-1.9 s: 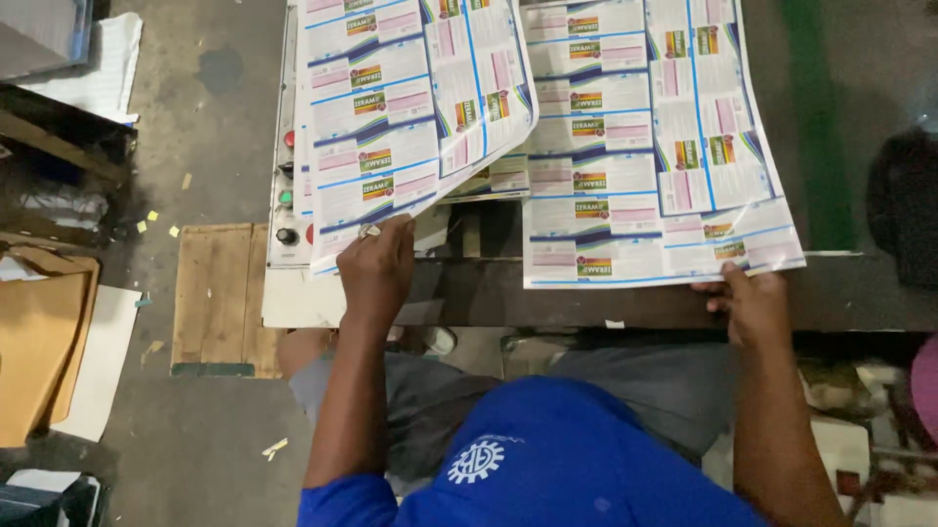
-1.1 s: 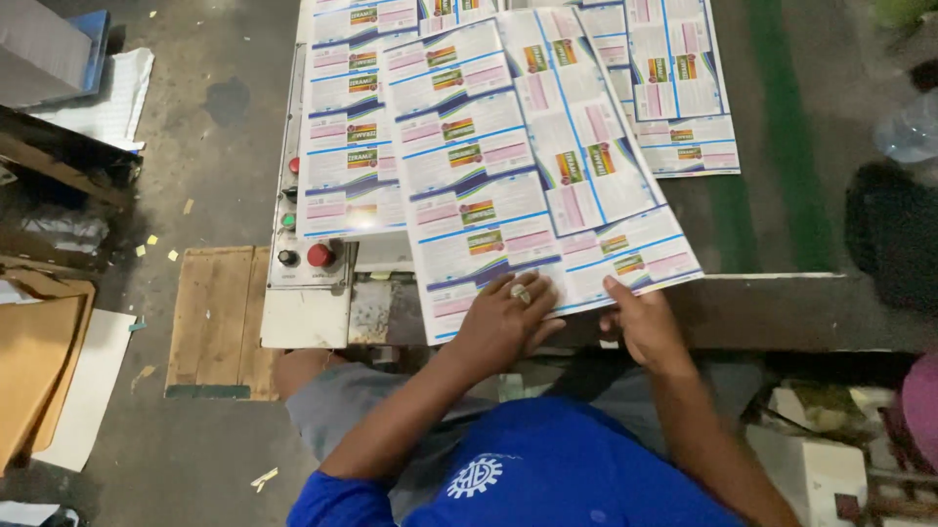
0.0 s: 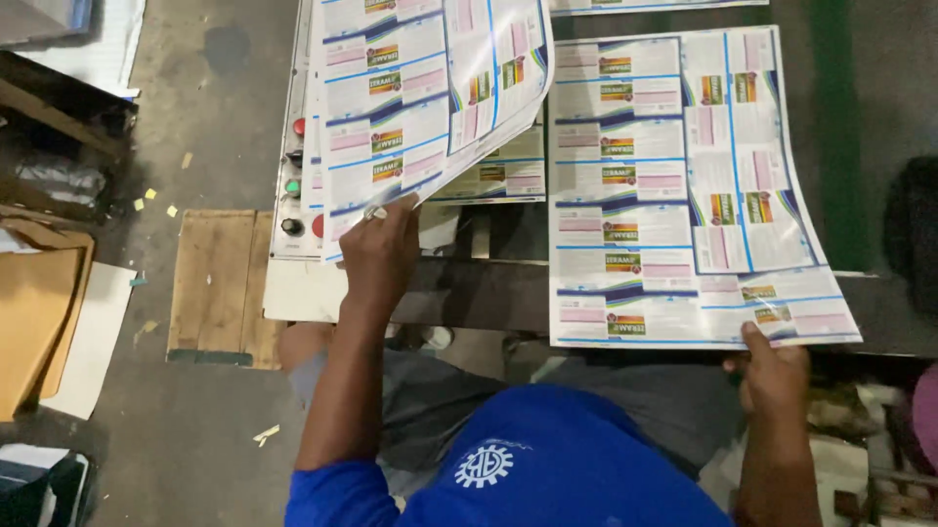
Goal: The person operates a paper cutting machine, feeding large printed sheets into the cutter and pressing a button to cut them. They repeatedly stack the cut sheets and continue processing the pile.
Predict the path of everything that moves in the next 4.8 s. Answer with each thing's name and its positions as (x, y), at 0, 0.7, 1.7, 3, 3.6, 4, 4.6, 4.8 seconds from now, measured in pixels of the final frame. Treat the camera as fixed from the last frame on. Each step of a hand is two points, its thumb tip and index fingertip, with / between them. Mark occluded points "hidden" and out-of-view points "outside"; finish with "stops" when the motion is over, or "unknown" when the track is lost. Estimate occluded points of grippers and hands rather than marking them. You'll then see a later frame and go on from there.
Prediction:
printed label sheet: (682, 187) (515, 90) (515, 90) hidden hidden hidden hidden hidden
printed label sheet: (432, 88) (373, 141) hidden outside outside outside hidden hidden
printed label sheet: hidden outside (407, 83) (390, 163) (657, 144) (692, 208) (690, 128) (695, 102)
printed label sheet: hidden hidden hidden (300, 168) (300, 168) (393, 81) (441, 112) (452, 107)
left hand: (414, 209)/(413, 199) (470, 255)/(471, 241) (419, 197)/(415, 189) (482, 257)/(489, 237) (471, 252)/(453, 203) (413, 207)/(411, 198) (417, 218)/(418, 208) (423, 229)/(427, 214)
right hand: (751, 327)/(753, 315) (696, 268)/(696, 249) unknown

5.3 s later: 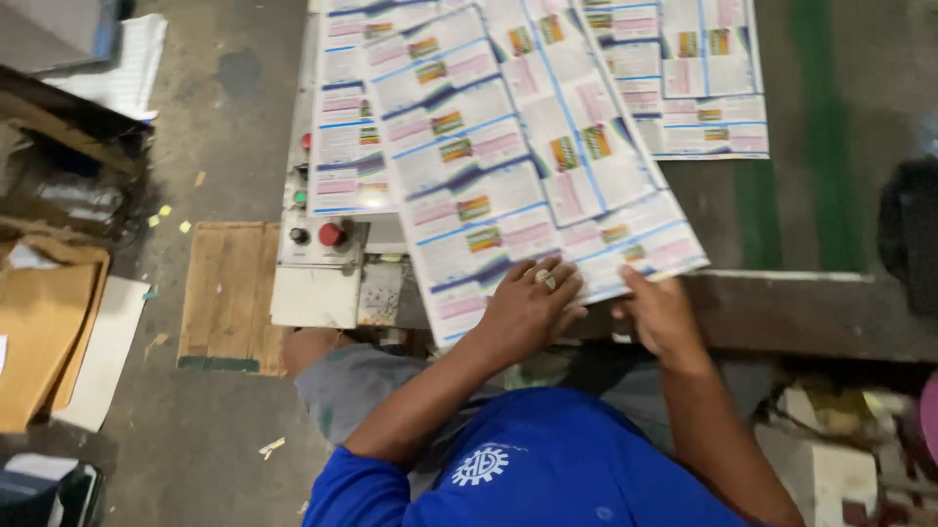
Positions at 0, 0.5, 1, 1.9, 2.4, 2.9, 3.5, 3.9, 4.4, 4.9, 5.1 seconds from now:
printed label sheet: (520, 164) (646, 176) (655, 190) (691, 49) (691, 49) (691, 49) hidden hidden hidden hidden hidden
printed label sheet: (349, 110) (349, 110) (426, 110) (505, 147) (627, 162) (654, 234) (667, 135) (714, 91) (714, 91) hidden hidden
printed label sheet: hidden hidden hidden (356, 90) (356, 90) (328, 139) (450, 120) (511, 149) (585, 166) (699, 194) (696, 199)
printed label sheet: hidden hidden hidden hidden hidden hidden hidden hidden (378, 100) (440, 103) (441, 107)
left hand: (568, 300)/(570, 271) (442, 224)/(404, 171) (412, 203)/(412, 192) (536, 296)/(544, 262) (446, 226)/(404, 171) (417, 215)/(410, 213) (412, 235)/(410, 228) (483, 265)/(492, 245) (479, 236)/(478, 209) (432, 218)/(432, 190) (418, 206)/(421, 196)
right hand: (627, 273)/(623, 255) (746, 313)/(748, 301) (740, 329)/(741, 321) (620, 276)/(611, 263) (742, 304)/(735, 293) (764, 371)/(760, 352) (741, 243)/(733, 238) (652, 288)/(647, 266) (687, 280)/(683, 272) (768, 343)/(764, 334) (759, 349)/(757, 338)

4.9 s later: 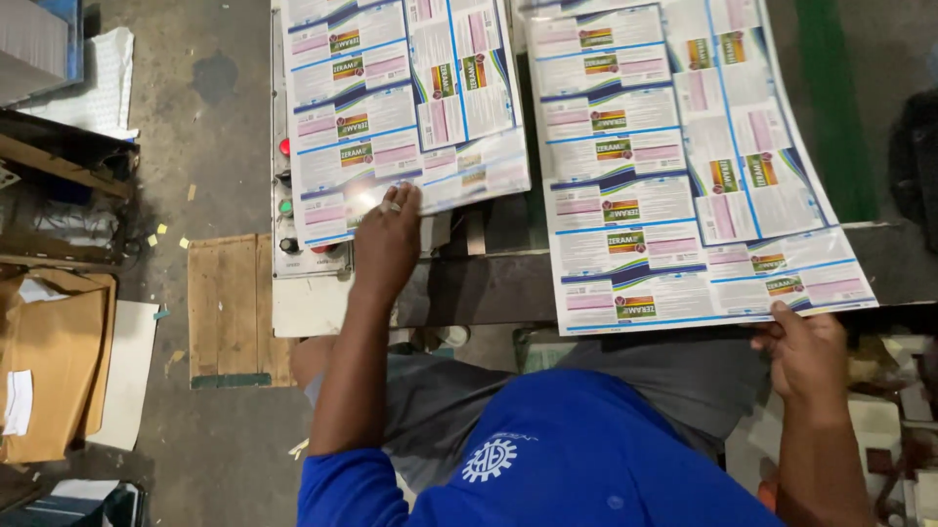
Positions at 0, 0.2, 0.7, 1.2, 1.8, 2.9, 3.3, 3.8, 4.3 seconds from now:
printed label sheet: (682, 161) (679, 168) (666, 111) (694, 38) (694, 38) hidden hidden hidden hidden
printed label sheet: (403, 95) (403, 100) (406, 96) (457, 143) (591, 159) (649, 101) (646, 36) stops
printed label sheet: hidden hidden hidden hidden (349, 105) (405, 113) (433, 128) (527, 155) (659, 178)
printed label sheet: hidden hidden hidden hidden hidden hidden hidden (332, 104) (395, 87)
left hand: (414, 215)/(410, 186) (397, 206)/(398, 195) (398, 222)/(399, 207) (492, 276)/(511, 247) (457, 246)/(439, 203) (415, 233)/(413, 223) (479, 263)/(482, 245) (478, 242)/(472, 219) (408, 210)/(404, 185)
right hand: (776, 301)/(772, 292) (768, 309)/(764, 297) (731, 219)/(726, 212) (620, 273)/(612, 250) (731, 259)/(732, 239) (749, 194)/(744, 189) (658, 258)/(652, 236) (665, 243)/(662, 227) (777, 295)/(780, 280)

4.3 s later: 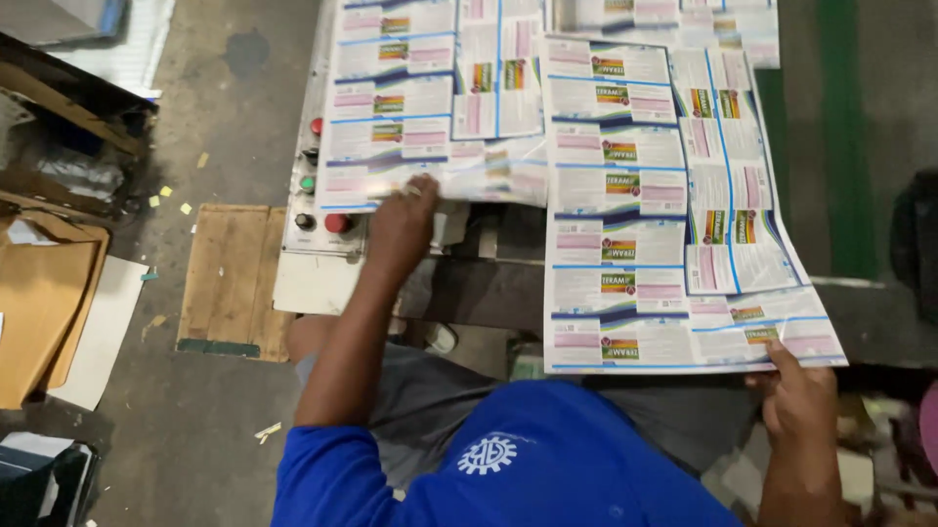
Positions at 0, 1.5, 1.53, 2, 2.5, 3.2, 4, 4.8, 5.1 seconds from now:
printed label sheet: (677, 208) (656, 4) (656, 4) (656, 4) (656, 4) hidden hidden hidden hidden
printed label sheet: (440, 81) (524, 157) (535, 157) (629, 168) (698, 177) (670, 57) outside hidden hidden
printed label sheet: hidden (30, 162) (30, 162) (30, 162) (183, 134) (376, 84) (555, 156) (680, 139) (677, 89)
printed label sheet: hidden hidden hidden hidden hidden hidden (387, 75) (442, 87) (436, 83)
left hand: (429, 202)/(429, 177) (532, 275)/(523, 245) (520, 260)/(511, 231) (419, 191)/(401, 157) (411, 184)/(403, 189) (392, 196)/(393, 188) (495, 238)/(494, 210) (421, 210)/(429, 191) (414, 211)/(422, 191)
right hand: (773, 340)/(777, 326) (662, 255)/(657, 242) (673, 256)/(668, 241) unknown

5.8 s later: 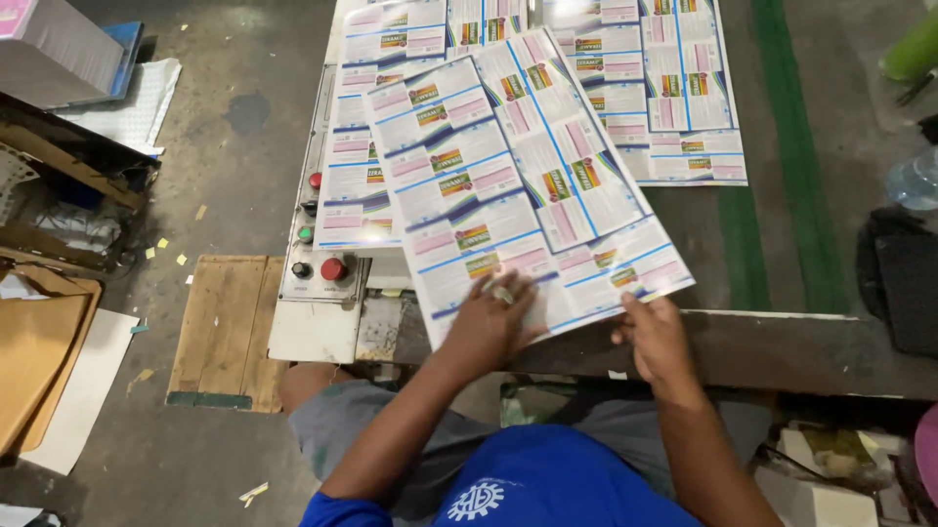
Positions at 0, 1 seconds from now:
printed label sheet: (516, 187) (650, 196)
printed label sheet: (374, 95) (439, 125)
left hand: (537, 327)/(531, 289) (421, 227)/(419, 221)
right hand: (625, 299)/(617, 292) (723, 325)/(719, 317)

